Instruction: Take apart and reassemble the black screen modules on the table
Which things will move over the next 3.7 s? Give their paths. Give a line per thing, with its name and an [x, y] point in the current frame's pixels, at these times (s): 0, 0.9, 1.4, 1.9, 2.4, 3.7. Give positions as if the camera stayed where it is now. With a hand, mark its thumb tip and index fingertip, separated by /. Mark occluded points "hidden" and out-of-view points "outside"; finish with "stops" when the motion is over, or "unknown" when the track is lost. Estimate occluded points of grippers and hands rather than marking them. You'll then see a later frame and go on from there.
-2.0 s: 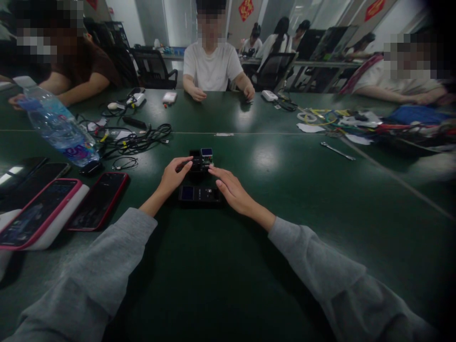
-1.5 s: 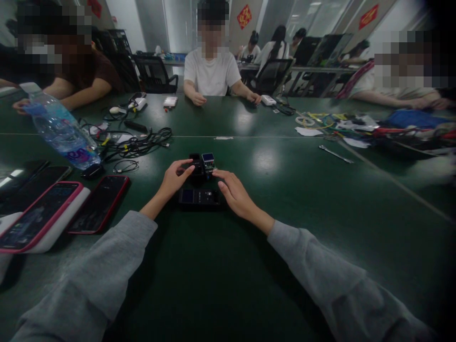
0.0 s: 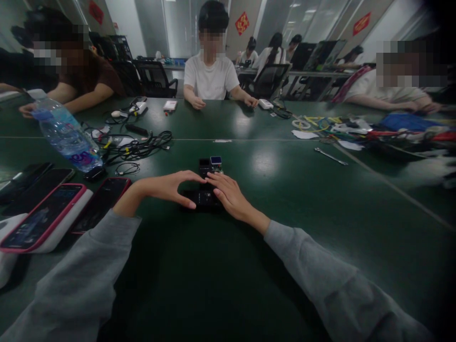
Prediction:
circuit board with blue screen: [216, 165] [216, 165] [216, 165] [220, 171] [228, 178] outside
black plastic module shell: [202, 199] [187, 179] [185, 173] [185, 175] stops
left hand: [193, 206]/[207, 182] [181, 172]/[194, 174] [184, 166]/[183, 156] [183, 167]/[185, 159] stops
right hand: [215, 190]/[205, 179] [217, 187]/[208, 179] [218, 187]/[209, 177] [220, 186]/[221, 177] [229, 185]/[235, 181] [315, 212]/[324, 191]

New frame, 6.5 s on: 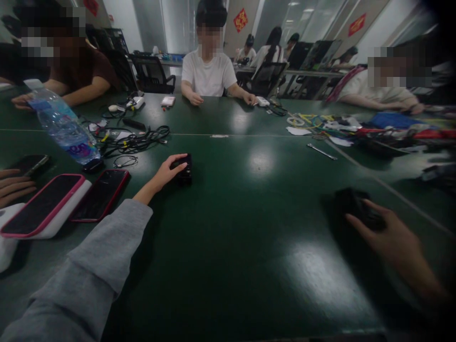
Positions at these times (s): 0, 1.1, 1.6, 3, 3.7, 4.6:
black plastic module shell: hidden [224, 167] [220, 170] [219, 169] [221, 169] [245, 163]
black plastic module shell: [184, 169] [188, 167] [208, 169] [206, 168] [206, 168] [194, 165]
left hand: [185, 164]/[186, 155] [186, 162]/[185, 151] [209, 166]/[205, 155] [215, 186]/[209, 156] [212, 186]/[207, 157] [203, 183]/[198, 155]

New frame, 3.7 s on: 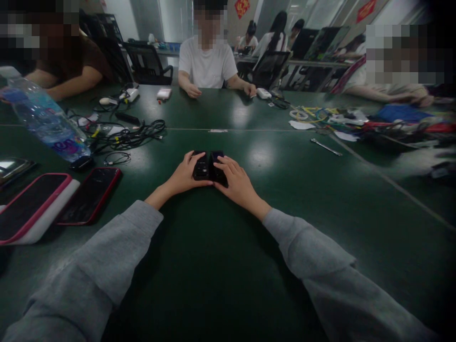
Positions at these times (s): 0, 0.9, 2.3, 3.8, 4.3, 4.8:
black plastic module shell: [219, 167] [244, 160] [216, 161] [217, 156] stops
black plastic module shell: [202, 166] [190, 162] [183, 148] [184, 167] stops
left hand: [209, 185]/[204, 153] [199, 182]/[194, 151] [198, 165]/[183, 135] [193, 183]/[186, 155] unknown
right hand: [216, 181]/[214, 165] [242, 166]/[247, 154] [213, 172]/[217, 153] [203, 177]/[196, 167] [203, 176]/[199, 166] [204, 175]/[200, 167]

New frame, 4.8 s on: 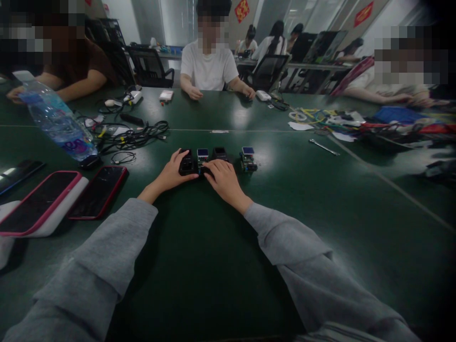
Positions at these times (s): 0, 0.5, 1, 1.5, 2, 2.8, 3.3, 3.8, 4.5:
circuit board with blue screen: [248, 159] [248, 159] [248, 159] [248, 159] [248, 159] [248, 159] [248, 159] [248, 159] [239, 158]
right hand: [208, 173]/[203, 165] [222, 164]/[216, 156] [225, 163]/[218, 157] [221, 164]/[217, 155] [219, 163]/[217, 155] [213, 167]/[212, 155] [208, 173]/[205, 164] [229, 165]/[225, 153] [238, 172]/[237, 159]

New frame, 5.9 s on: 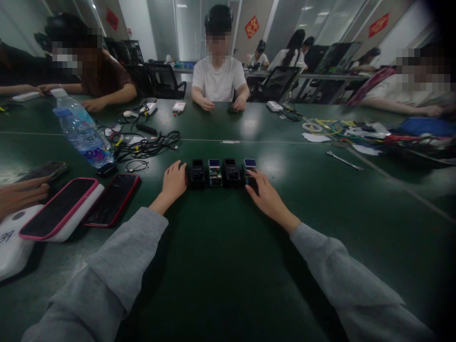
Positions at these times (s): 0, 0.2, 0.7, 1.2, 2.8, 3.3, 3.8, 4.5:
circuit board with blue screen: [250, 171] [250, 171] [250, 171] [250, 169] hidden hidden outside hidden

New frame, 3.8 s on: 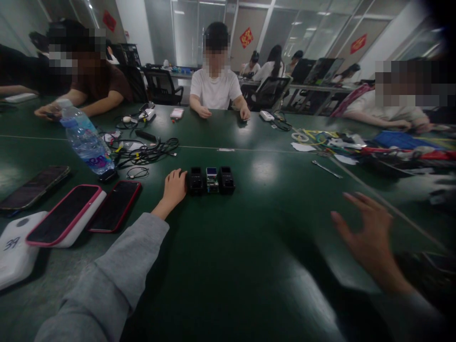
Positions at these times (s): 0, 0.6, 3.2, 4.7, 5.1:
black plastic module shell: [227, 180] [230, 185] [319, 216] [244, 174] [245, 174]
circuit board with blue screen: [436, 269] hidden hidden [245, 173] [246, 173]
right hand: [315, 211]/[323, 190] [230, 194]/[231, 182] [317, 228]/[334, 216] [239, 183]/[248, 178] [240, 185]/[248, 172]

